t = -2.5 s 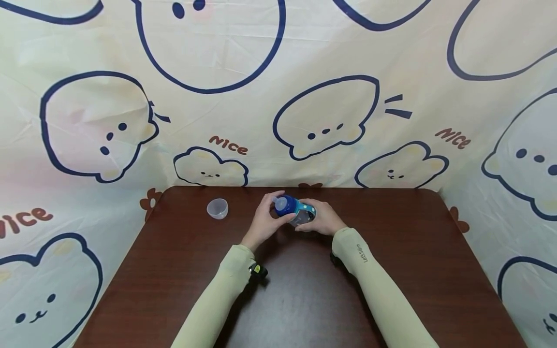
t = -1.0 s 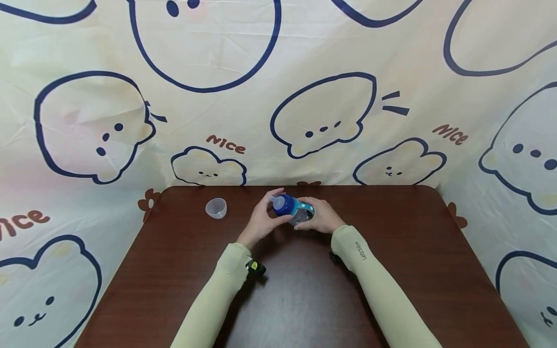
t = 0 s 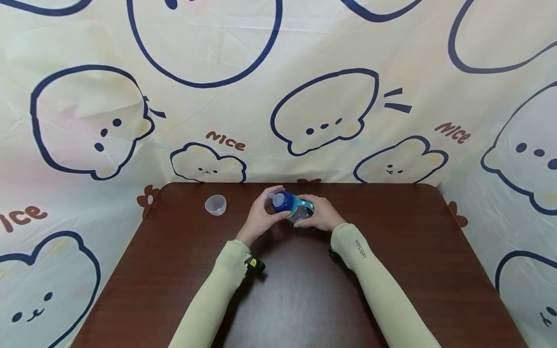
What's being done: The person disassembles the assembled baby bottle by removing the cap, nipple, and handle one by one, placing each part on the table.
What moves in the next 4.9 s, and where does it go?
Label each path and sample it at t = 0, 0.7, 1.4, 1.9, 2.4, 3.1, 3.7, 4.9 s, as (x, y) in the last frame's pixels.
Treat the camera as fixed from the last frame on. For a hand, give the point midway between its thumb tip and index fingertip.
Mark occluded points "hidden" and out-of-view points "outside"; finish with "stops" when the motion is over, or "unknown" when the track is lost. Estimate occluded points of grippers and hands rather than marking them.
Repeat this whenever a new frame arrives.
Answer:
dark blue nipple collar with straw: (283, 201) (282, 199) (280, 199) (279, 197) (276, 194) (273, 189) (268, 184) (255, 173)
left hand: (282, 199) (281, 198) (280, 197) (279, 196) (275, 192) (273, 187) (267, 182) (255, 171)

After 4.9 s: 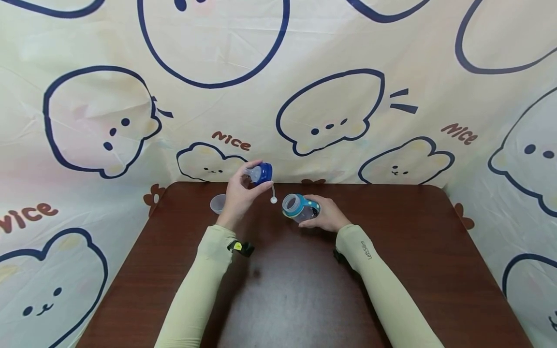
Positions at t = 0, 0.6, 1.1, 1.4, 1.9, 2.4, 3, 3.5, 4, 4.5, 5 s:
dark blue nipple collar with straw: (260, 173) (256, 180) (252, 185) (250, 187) (244, 190) (241, 197) (231, 205) (221, 210) (213, 212) (207, 215) (204, 216)
left hand: (260, 171) (256, 177) (252, 182) (249, 183) (244, 187) (241, 194) (231, 202) (220, 207) (212, 209) (207, 213) (204, 213)

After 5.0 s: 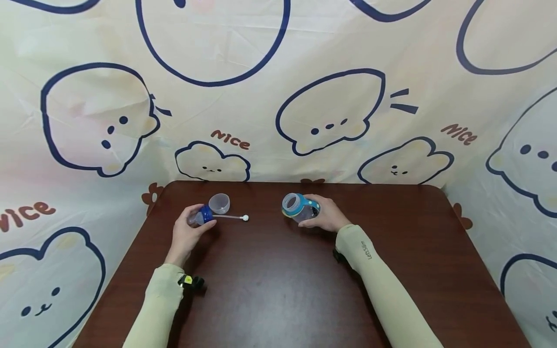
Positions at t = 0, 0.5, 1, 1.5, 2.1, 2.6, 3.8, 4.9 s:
dark blue nipple collar with straw: (203, 216) (212, 222) stops
left hand: (203, 212) (201, 213) (200, 212) (198, 214) (199, 216) (196, 215) (269, 202) (290, 203)

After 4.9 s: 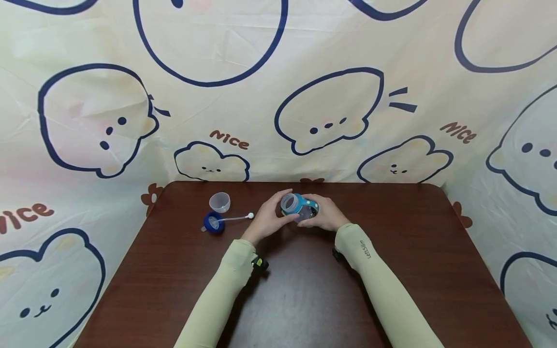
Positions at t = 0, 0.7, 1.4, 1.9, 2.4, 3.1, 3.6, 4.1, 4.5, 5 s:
turquoise bottle handle ring: (299, 203) (298, 202) (296, 199) (292, 196) (285, 191) (276, 184) (269, 183) (262, 183) stops
left hand: (290, 203) (288, 202) (286, 200) (282, 196) (275, 192) (266, 185) (259, 183) (254, 184) (255, 186) (256, 188)

